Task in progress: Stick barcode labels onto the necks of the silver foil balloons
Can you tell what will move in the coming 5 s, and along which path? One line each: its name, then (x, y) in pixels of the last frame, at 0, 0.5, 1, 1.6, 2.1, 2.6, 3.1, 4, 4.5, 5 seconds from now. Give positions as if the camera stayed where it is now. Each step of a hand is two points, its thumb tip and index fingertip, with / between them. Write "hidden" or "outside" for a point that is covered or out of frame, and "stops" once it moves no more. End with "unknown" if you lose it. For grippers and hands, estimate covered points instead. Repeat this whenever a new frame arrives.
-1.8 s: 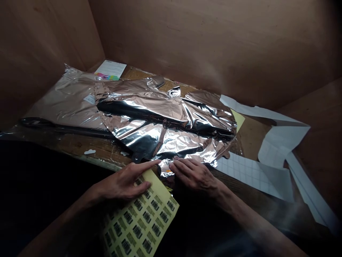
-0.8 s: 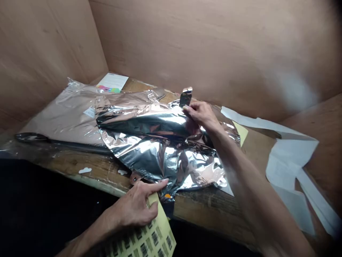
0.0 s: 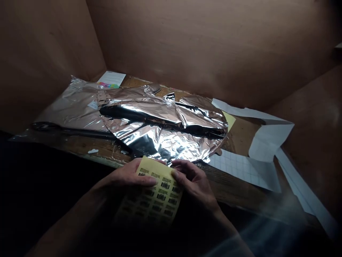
yellow barcode label sheet: (151, 194) (154, 192) (143, 194) (146, 192) (151, 201) (151, 221) (152, 222) (149, 205) (138, 216) (140, 209)
small barcode label: (177, 175) (178, 173) (164, 176) (167, 175) (183, 171) (162, 178) (166, 180) (166, 159) hidden hidden
left hand: (157, 179)/(163, 163) (154, 181)/(164, 159) (148, 169)/(156, 160) (148, 170)/(157, 160) (154, 181)/(159, 171) (163, 177)/(162, 186) (163, 185)/(163, 192) (150, 170)/(162, 158) (147, 182)/(154, 181) (151, 161)/(148, 171)
right hand: (173, 170)/(171, 164) (181, 182)/(183, 164) (171, 181)/(164, 173) (169, 178)/(164, 175) (184, 170)/(179, 168) (169, 185)/(165, 177) (168, 176)/(168, 182) (165, 154)/(167, 160) (175, 167)/(165, 164) (170, 148)/(177, 155)

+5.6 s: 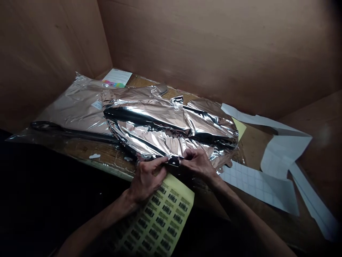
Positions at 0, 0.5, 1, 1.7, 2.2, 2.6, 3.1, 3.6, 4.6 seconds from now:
yellow barcode label sheet: (158, 218) (150, 224) (172, 199) (154, 208) (154, 212) (154, 224) (168, 225) (215, 231) (198, 213)
silver foil balloon: (171, 144) (167, 138) (167, 138) (168, 114) (163, 117) (167, 117) (171, 116) stops
small barcode label: hidden hidden hidden hidden hidden hidden hidden (235, 203) (216, 189)
left hand: (166, 168)/(170, 160) (167, 198)/(176, 186) (172, 157)/(177, 161) (155, 197)/(166, 179) (164, 174)/(159, 181) (166, 170)/(159, 180) (167, 170)/(162, 174) (188, 184)/(189, 174) (193, 194)/(192, 180)
right hand: (175, 161)/(184, 164) (181, 147)/(188, 151) (176, 158)/(183, 161) (181, 102)/(183, 99) (209, 143)/(219, 132) (209, 137)/(217, 128) (215, 220)/(189, 186) (232, 211)/(220, 203) (223, 200)/(221, 191)

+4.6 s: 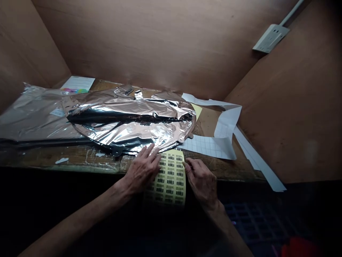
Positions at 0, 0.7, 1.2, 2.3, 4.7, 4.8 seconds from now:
yellow barcode label sheet: (168, 180) (171, 175) (171, 175) (168, 165) (155, 167) (155, 167)
silver foil balloon: (134, 135) (134, 135) (134, 135) (134, 135) (134, 129) (137, 128)
small barcode label: (180, 157) (178, 158) (178, 158) (168, 152) hidden hidden
left hand: (162, 166)/(162, 157) (173, 174)/(175, 164) (171, 173)/(174, 164) (170, 175)/(167, 175) (138, 150)/(141, 140) (137, 150)/(141, 138)
right hand: (184, 163)/(185, 158) (182, 157)/(181, 156) (181, 155)/(181, 157) (169, 147)/(170, 151) (147, 135)/(154, 142) (145, 136)/(154, 143)

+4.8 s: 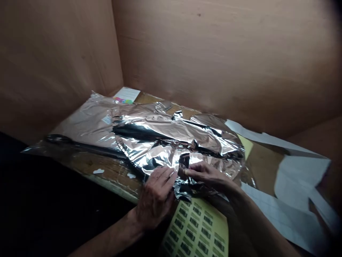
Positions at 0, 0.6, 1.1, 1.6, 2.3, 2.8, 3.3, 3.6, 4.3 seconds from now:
yellow barcode label sheet: (197, 230) (197, 230) (197, 230) (197, 230) outside outside outside stops
silver foil balloon: (176, 157) (173, 132) stops
small barcode label: hidden hidden hidden hidden (212, 214) (221, 212) (182, 191) (179, 190) (180, 188)
left hand: (172, 187)/(180, 173) (176, 213)/(186, 192) (191, 229)/(197, 208) (192, 237)/(199, 216) (193, 236)/(200, 216) (195, 239)/(200, 216) (168, 204)/(172, 192) (167, 204)/(171, 193) (172, 198)/(178, 191)
right hand: (186, 173)/(191, 181) (200, 122)/(198, 121) (218, 220)/(211, 202) (217, 220)/(211, 209) (216, 214)/(214, 216) (227, 212)/(224, 213) (186, 186)/(186, 189) (182, 183)/(183, 187) (190, 199)/(180, 192)

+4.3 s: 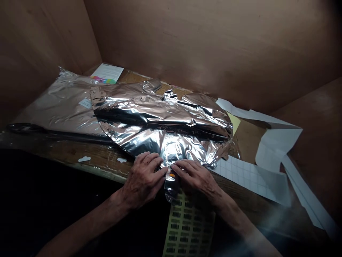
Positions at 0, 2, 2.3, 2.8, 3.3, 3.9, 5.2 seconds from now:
silver foil balloon: (166, 145) (160, 117) (163, 118) (164, 116) stops
small barcode label: hidden hidden hidden (194, 187) (194, 187) (193, 187) (198, 180)
left hand: (164, 176)/(169, 169) (171, 178)/(175, 173) (170, 197)/(175, 184) (177, 200)/(183, 186) (180, 200)/(183, 184) (180, 200)/(183, 183) (176, 211)/(180, 188)
right hand: (181, 174)/(172, 170) (180, 97)/(183, 104) (200, 113)/(195, 113) (201, 193)/(196, 182) (197, 184)/(196, 186) (198, 185)/(198, 189) (201, 176)/(201, 180)

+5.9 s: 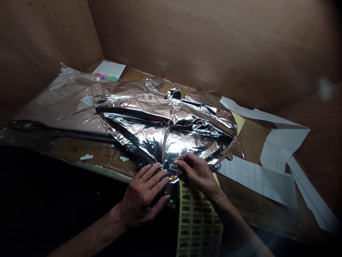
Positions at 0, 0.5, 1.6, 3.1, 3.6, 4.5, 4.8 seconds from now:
silver foil balloon: (168, 146) (168, 146) (168, 125) (167, 115) stops
small barcode label: hidden hidden (184, 184) (184, 184) (185, 184) (171, 166) (171, 166)
left hand: (164, 194)/(170, 179) (161, 185)/(173, 171) (164, 192)/(178, 177) (182, 197)/(185, 176) (182, 198)/(185, 177) (163, 181)/(165, 168) (163, 181)/(168, 165)
right hand: (176, 160)/(177, 163) (184, 163)/(181, 163) (182, 116)/(185, 125) (192, 181)/(192, 188) (191, 181)/(191, 187) (175, 159)/(177, 163) (175, 159)/(176, 164)

